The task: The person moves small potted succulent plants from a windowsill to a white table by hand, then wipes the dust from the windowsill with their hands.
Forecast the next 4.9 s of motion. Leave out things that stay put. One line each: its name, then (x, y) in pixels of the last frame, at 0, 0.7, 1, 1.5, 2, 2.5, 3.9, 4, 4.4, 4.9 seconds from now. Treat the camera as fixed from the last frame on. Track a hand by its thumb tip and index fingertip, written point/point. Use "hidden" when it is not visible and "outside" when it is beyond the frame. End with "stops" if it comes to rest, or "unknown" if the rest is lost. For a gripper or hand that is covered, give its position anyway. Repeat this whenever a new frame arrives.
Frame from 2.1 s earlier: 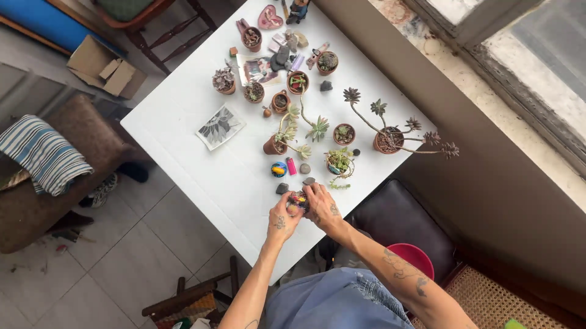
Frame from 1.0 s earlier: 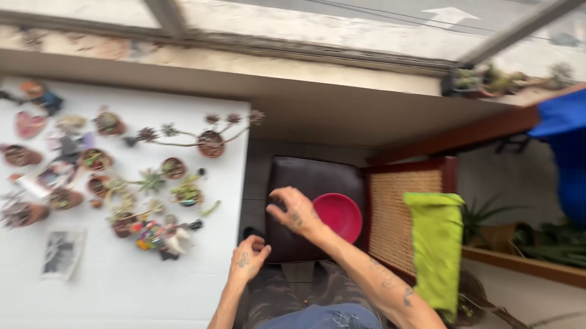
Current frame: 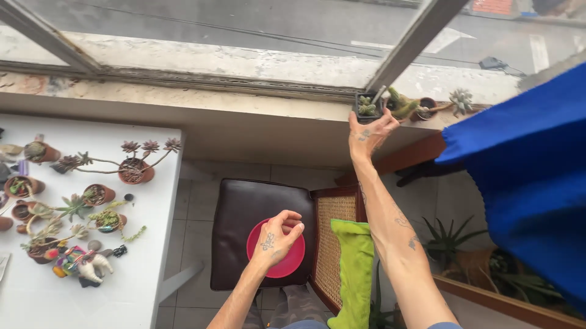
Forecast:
square black pot with cactus: (367, 107) (235, 182) (137, 256) (98, 303) (102, 299) stops
terracotta pot with green cactus: (399, 106) (399, 106) (399, 106) (399, 106) (399, 106) (399, 106) (269, 157) (228, 181) (133, 263) (134, 260)
left hand: (300, 227)/(300, 219) (236, 219)/(219, 198) (141, 286)/(127, 274) outside/(94, 318) (159, 312)/(164, 304) (283, 209)/(286, 201) (245, 230)/(248, 220) (218, 249)/(221, 238) (147, 321)/(154, 311) (134, 323)/(142, 315)
right hand: (354, 116)/(385, 111) (241, 201)/(243, 169) (164, 264)/(144, 236) (137, 296)/(105, 283) (153, 278)/(137, 259) (346, 154)/(368, 145) (251, 178)/(279, 150) (212, 205)/(233, 172) (132, 285)/(137, 248) (134, 279)/(140, 247)

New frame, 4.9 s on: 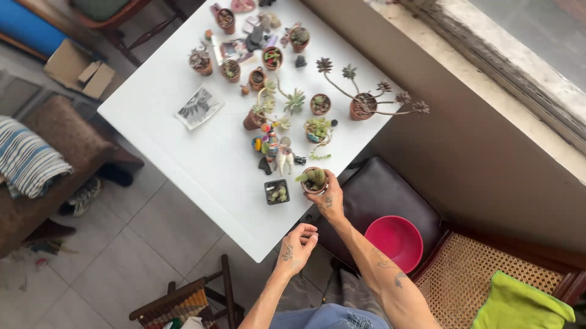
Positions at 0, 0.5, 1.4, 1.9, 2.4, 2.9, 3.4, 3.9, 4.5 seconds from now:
small terracotta pot with pale rosette succulent: outside outside outside outside (359, 214) (241, 232) (250, 190) (249, 187) (249, 182)
left hand: (316, 235)/(317, 232) (444, 244)/(442, 241) (572, 268)/(565, 264) (507, 263)/(503, 259) (317, 275)/(320, 269) (245, 281)/(249, 275) (232, 283)/(236, 278) (226, 251)/(230, 247) (194, 207)/(199, 204)
right hand: (304, 194)/(320, 172) (470, 194)/(487, 184) outside outside (341, 218)/(360, 206) (234, 236)/(249, 221) (249, 201)/(260, 183) (243, 202)/(259, 185) (236, 187)/(269, 182)

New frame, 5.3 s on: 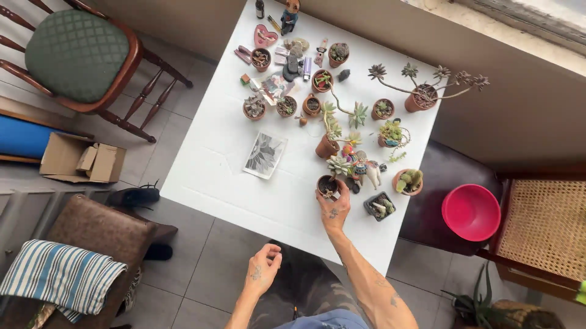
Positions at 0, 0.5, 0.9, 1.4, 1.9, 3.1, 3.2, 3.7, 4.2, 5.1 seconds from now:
small terracotta pot with pale rosette succulent: (328, 187) (323, 176) (322, 172) (325, 170) stops
white square table: (309, 135) (309, 135) (309, 135) (309, 135) (309, 135) (309, 135) (309, 135) (309, 135) (308, 142) (295, 173)
left hand: (279, 256)/(280, 254) (273, 250)/(274, 248) (274, 251)/(274, 248) (272, 251)/(273, 247) (264, 242)/(266, 242) (234, 223)/(223, 203) (242, 236)/(237, 211) (237, 216)/(247, 207) (239, 217)/(247, 207) (224, 252)/(233, 242)
right hand: (318, 190)/(337, 180) (313, 177)/(334, 171) (312, 173)/(334, 169) (316, 174)/(335, 168) (315, 203)/(328, 195) (312, 247)/(332, 266) (308, 251)/(331, 260) (314, 250)/(306, 230) (311, 249)/(302, 234) (299, 286)/(294, 272)

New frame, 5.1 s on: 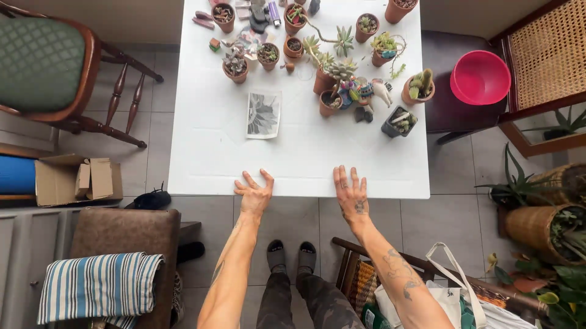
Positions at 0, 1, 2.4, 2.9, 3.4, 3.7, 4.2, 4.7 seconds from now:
white square table: (299, 78) (303, 128) (305, 134) (234, 22) stops
left hand: (258, 188)/(263, 175) (253, 242)/(263, 234) (261, 263)/(262, 240) (209, 295)/(212, 292) (32, 279)/(48, 272) outside outside outside
right hand: (345, 189)/(335, 172) (353, 242)/(341, 230) (344, 264)/(340, 235) (281, 264)/(283, 250) (138, 224)/(151, 218) (123, 199)/(134, 198) (28, 67)/(49, 76) outside

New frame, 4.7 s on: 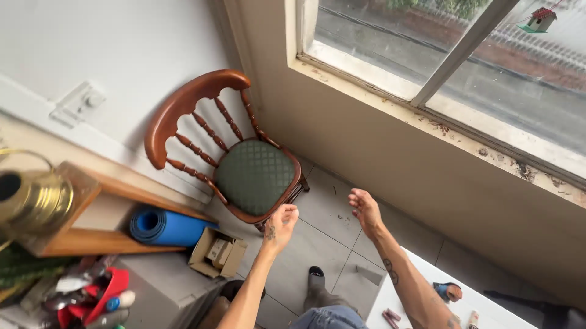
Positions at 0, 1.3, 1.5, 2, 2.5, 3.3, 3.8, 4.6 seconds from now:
left hand: (296, 211)/(296, 209) (313, 85)/(303, 71) (322, 90)/(317, 77) (369, 111)/(364, 97) (419, 138)/(420, 125) (437, 142)/(436, 125) (472, 171)/(480, 156) (509, 185)/(522, 169)
right hand: (357, 192)/(353, 190) (363, 186)/(360, 185) (365, 195)/(362, 194) (385, 213)/(381, 211) (408, 230)/(400, 228) (424, 244)/(417, 240) (431, 254)/(423, 249) (433, 280)/(424, 273)

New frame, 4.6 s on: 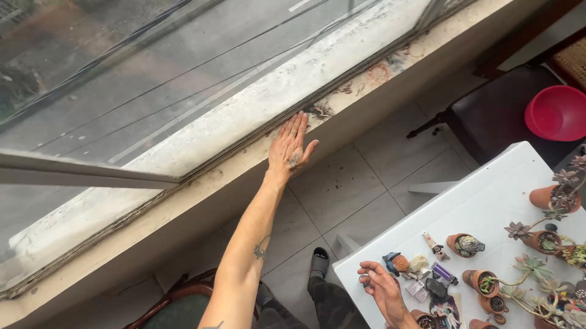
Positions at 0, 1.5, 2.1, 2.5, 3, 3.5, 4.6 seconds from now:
left hand: (316, 140)/(306, 113) (349, 137)/(351, 121) (295, 160)/(297, 144) (336, 124)/(338, 117) (388, 83)/(388, 78) (415, 105)/(414, 104) (479, 323)/(470, 319)
right hand: (372, 272)/(362, 265) (345, 250)/(339, 241) (365, 194)/(356, 188) (476, 113)/(460, 110) (520, 73)/(504, 72) (436, 144)/(432, 147) outside

